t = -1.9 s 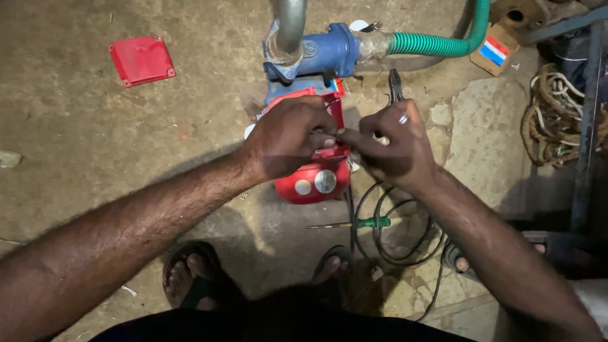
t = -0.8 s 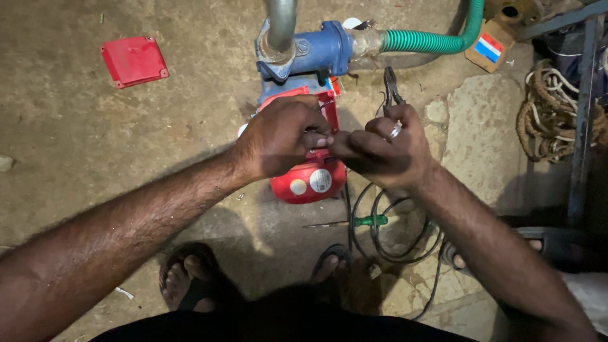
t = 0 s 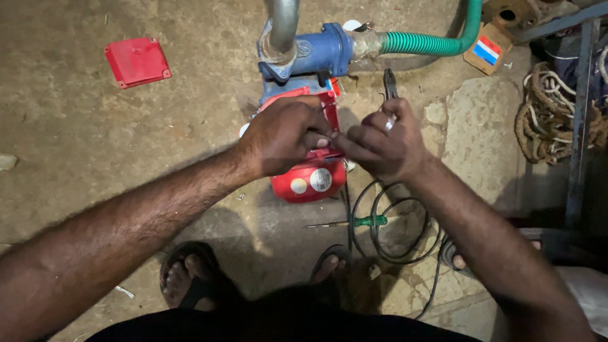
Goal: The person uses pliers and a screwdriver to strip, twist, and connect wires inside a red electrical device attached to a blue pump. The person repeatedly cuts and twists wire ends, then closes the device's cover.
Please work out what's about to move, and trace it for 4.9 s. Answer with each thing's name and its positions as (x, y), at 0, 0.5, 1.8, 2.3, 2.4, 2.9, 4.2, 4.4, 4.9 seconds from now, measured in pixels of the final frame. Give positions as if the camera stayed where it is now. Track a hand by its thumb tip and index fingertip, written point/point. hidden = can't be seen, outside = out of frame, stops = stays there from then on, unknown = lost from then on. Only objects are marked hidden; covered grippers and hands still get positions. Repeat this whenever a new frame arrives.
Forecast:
black-handled metal pliers: (391, 92) (391, 92) (391, 92) (391, 92) (391, 92) (391, 92) (399, 138) (392, 138) (389, 152)
right hand: (346, 146)/(336, 139) (346, 149)/(331, 138) (337, 135)/(343, 140) (352, 149)/(335, 139) (356, 148)/(335, 137) (369, 124)/(363, 130) (432, 145)/(409, 106) (425, 144)/(399, 108) (412, 168)/(414, 134)

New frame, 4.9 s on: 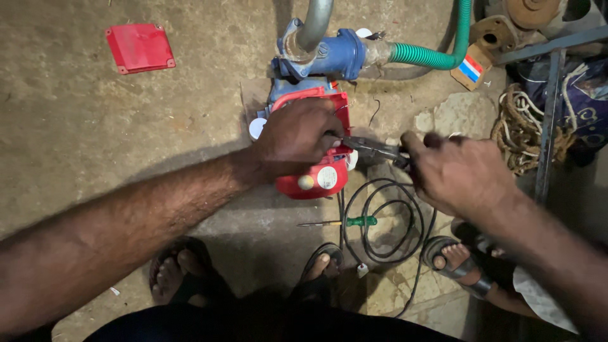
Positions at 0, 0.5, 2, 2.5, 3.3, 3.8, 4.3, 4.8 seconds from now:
black-handled metal pliers: (393, 155) (401, 180) (373, 161) (424, 143) (403, 174) (424, 154) (413, 151) (415, 180)
right hand: (415, 170)/(417, 139) (402, 201)/(390, 206) (395, 161)/(375, 163) (445, 170)/(419, 113) (394, 185)/(398, 193) (429, 174)/(412, 125) (430, 162)/(391, 115) (403, 170)/(398, 199)

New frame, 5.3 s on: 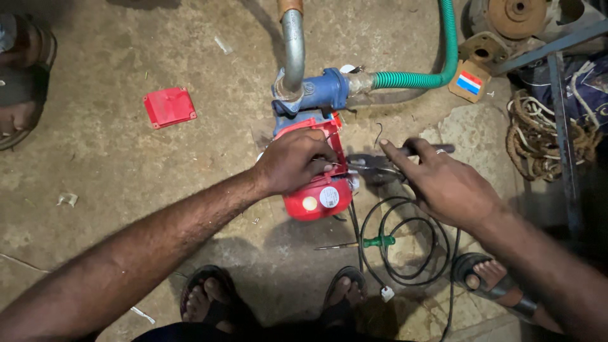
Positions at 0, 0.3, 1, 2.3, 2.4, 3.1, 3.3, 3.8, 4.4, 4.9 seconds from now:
thin wires with stripped copper ends: (335, 164) (335, 166) (333, 161) (329, 151) (326, 151) (341, 149) (339, 149) (341, 143) stops
left hand: (328, 170)/(331, 161) (328, 173)/(331, 162) (328, 167)/(331, 160) (316, 157)/(318, 131) (317, 159)/(318, 143) (331, 147)/(328, 148) (332, 150)/(329, 147) (332, 149)/(333, 144) (337, 149)/(337, 144) (336, 149)/(338, 139)
right hand: (419, 194)/(386, 142) (417, 181)/(376, 141) (407, 196)/(390, 179) (373, 151)/(370, 131) (357, 154)/(356, 136) (350, 166)/(347, 150) (351, 161)/(346, 148) (351, 146)/(346, 137) (350, 138)/(349, 149) (355, 157)/(347, 142)

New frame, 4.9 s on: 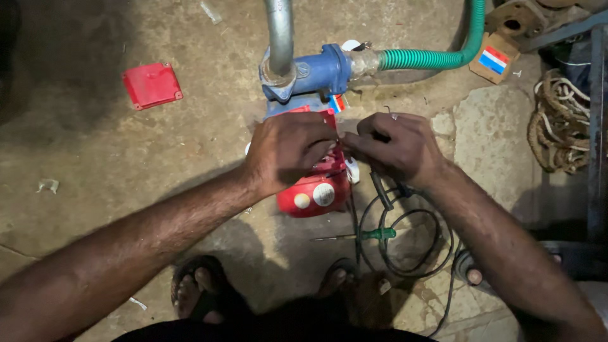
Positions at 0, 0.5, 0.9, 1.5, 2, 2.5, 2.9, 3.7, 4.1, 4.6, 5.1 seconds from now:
black-handled metal pliers: (383, 185) (383, 185) (383, 185) (383, 185) (383, 185) (383, 185) (383, 185) (422, 151) (409, 143) (395, 183) (412, 142)
thin wires with stripped copper ends: (338, 141) (339, 139) (338, 141) (339, 141) (337, 140) (337, 138) (338, 139) (336, 144) (338, 145) (334, 152) (335, 143)
left hand: (329, 146)/(333, 134) (330, 146)/(332, 137) (328, 146)/(331, 136) (327, 148)/(328, 137) (328, 145)/(330, 135) (326, 144)/(329, 135) (329, 145)/(331, 136) (325, 150)/(326, 141) (324, 151)/(326, 140) (322, 162)/(330, 147) (327, 149)/(325, 142)
right hand: (353, 154)/(343, 137) (350, 133)/(345, 138) (350, 151)/(344, 135) (359, 146)/(351, 122) (346, 136)/(344, 141) (347, 149)/(345, 138) (364, 130)/(360, 131) (399, 156)/(398, 133) (407, 173)/(392, 114) (386, 190)/(385, 200) (409, 164)/(393, 112)

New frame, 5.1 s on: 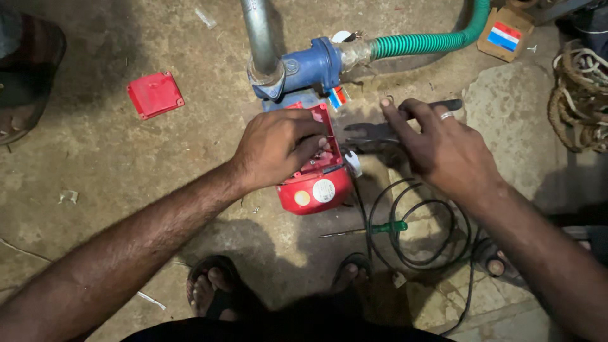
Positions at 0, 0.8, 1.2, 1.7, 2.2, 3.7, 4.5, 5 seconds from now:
black-handled metal pliers: (394, 132) (389, 166) (390, 134) (388, 178) (388, 134) (431, 129) stops
thin wires with stripped copper ends: (328, 138) (329, 141) (330, 139) (328, 149) (330, 140) (325, 156) (319, 151) (325, 143)
small insulating sleeve: hidden hidden hidden hidden hidden hidden (368, 146) (338, 142)
left hand: (319, 145)/(318, 138) (314, 149)/(320, 137) (317, 148)/(319, 137) (314, 157)/(325, 142) (317, 148)/(317, 139) (305, 132)/(307, 117) (304, 175)/(310, 163) (321, 153)/(321, 146)
right hand: (409, 154)/(386, 102) (396, 187)/(380, 181) (395, 154)/(370, 105) (387, 182)/(382, 189) (396, 159)/(376, 106) (398, 152)/(400, 138) (372, 157)/(375, 144) (349, 149)/(345, 137)

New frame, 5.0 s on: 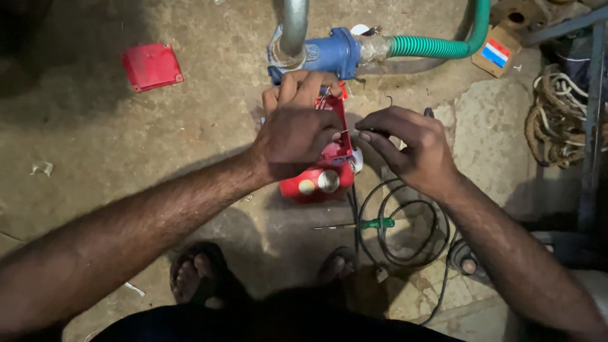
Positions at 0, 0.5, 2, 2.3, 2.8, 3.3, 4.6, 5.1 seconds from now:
white cylindrical capacitor: hidden hidden hidden hidden (263, 147) (264, 152) (318, 138) hidden
thin wires with stripped copper ends: (341, 132) (343, 131) (342, 134) (340, 135) (328, 134) (327, 136) (337, 128) hidden
small insulating sleeve: (356, 131) (349, 130) (345, 134) hidden hidden hidden hidden hidden
left hand: (337, 141)/(337, 135) (338, 142)/(332, 137) (338, 143)/(335, 137) (336, 143)/(332, 139) (266, 125)/(262, 105) (261, 148)/(266, 131) (307, 113)/(308, 94) (347, 139)/(364, 108)
right hand: (366, 140)/(364, 127) (353, 137)/(352, 126) (349, 128)/(362, 143) (347, 129)/(357, 138) (349, 128)/(353, 136) (346, 130)/(349, 138) (350, 134)/(349, 139) (353, 140)/(350, 135)

